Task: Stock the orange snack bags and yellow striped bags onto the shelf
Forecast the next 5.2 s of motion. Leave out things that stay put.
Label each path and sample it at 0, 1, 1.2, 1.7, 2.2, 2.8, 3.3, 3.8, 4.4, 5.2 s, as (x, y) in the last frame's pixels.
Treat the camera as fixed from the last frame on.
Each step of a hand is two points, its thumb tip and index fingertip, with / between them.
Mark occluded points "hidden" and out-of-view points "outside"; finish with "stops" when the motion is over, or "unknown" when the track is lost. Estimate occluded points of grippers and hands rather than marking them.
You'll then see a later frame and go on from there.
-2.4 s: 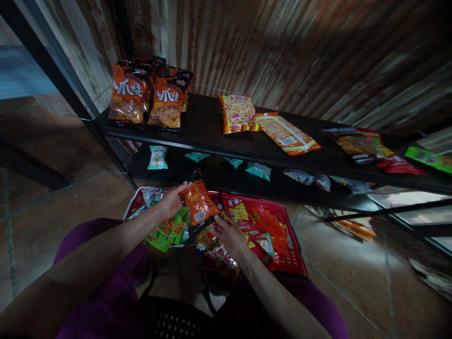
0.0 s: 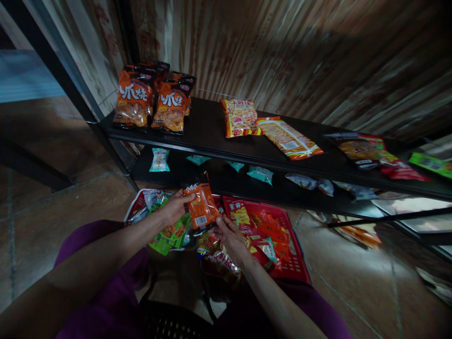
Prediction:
orange snack bag: (201, 206) (202, 211) (206, 217) (217, 211) (207, 210) (201, 210) (196, 212) (199, 209) (207, 207) (211, 228)
left hand: (197, 196)/(196, 192) (198, 199)/(196, 198) (201, 202)/(200, 202) (196, 197)/(194, 197) (192, 190)/(194, 190) (189, 184)/(190, 186) (189, 184)/(186, 186) (191, 180)/(195, 187) (206, 214)/(205, 200) (202, 257)/(215, 226)
right hand: (217, 218)/(215, 220) (202, 242)/(212, 209) (203, 237)/(210, 210) (231, 212)/(219, 205) (218, 218)/(209, 216) (221, 216)/(208, 214) (208, 225)/(205, 222) (210, 223)/(209, 224) (218, 220)/(213, 217) (227, 230)/(229, 213)

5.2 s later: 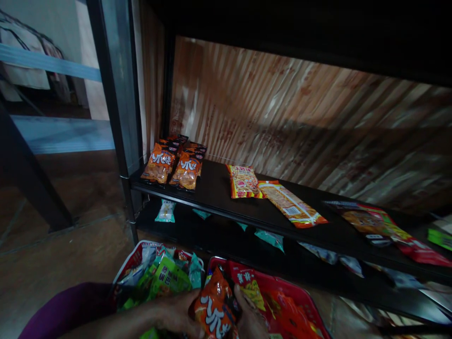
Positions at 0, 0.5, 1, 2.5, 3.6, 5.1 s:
orange snack bag: (215, 309) (223, 301) (219, 302) (189, 240) (190, 224) (177, 196)
left hand: outside/(219, 306) outside/(213, 311) outside/(213, 310) (192, 259)/(176, 222) (193, 241)/(178, 210) (180, 211)/(165, 187)
right hand: (234, 315)/(235, 289) (234, 299)/(235, 282) unknown

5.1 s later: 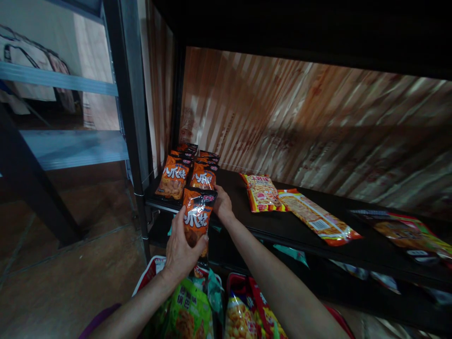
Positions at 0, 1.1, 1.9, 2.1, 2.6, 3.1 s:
orange snack bag: (197, 216) (198, 211) (201, 202) (204, 199) (204, 189) (207, 189)
left hand: (201, 234)/(184, 206) (200, 229)/(184, 202) (204, 219)/(189, 194) (207, 216)/(191, 191) (208, 204)/(195, 179) (207, 204)/(198, 181)

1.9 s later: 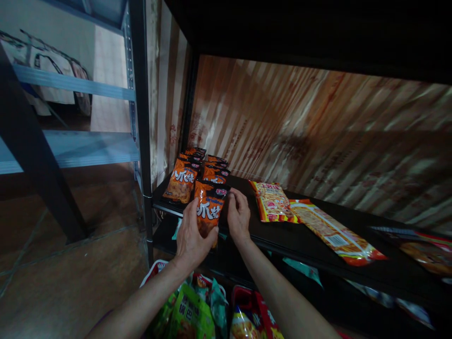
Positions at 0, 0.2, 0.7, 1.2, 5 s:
orange snack bag: (209, 208) (213, 205) (213, 194) (216, 195) (216, 191)
left hand: (212, 226)/(198, 199) (215, 223)/(200, 195) (217, 211)/(205, 184) (216, 210)/(207, 186) (216, 204)/(209, 183)
right hand: (234, 196)/(228, 192) (228, 202)/(221, 196) (220, 190)/(219, 186) (224, 192)/(221, 189) (225, 163)/(228, 161)

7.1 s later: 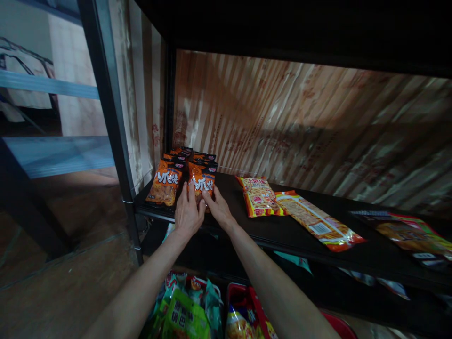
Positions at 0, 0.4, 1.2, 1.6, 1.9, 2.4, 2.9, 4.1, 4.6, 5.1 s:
left hand: (201, 200)/(192, 182) (201, 198)/(192, 180) (202, 199)/(192, 181) (203, 196)/(195, 179) (203, 192)/(190, 177) stops
right hand: (204, 190)/(207, 182) (204, 190)/(206, 182) (205, 190)/(208, 181) (206, 190)/(207, 182) (208, 188)/(210, 181) (211, 181)/(214, 172) (212, 180)/(212, 176) unknown

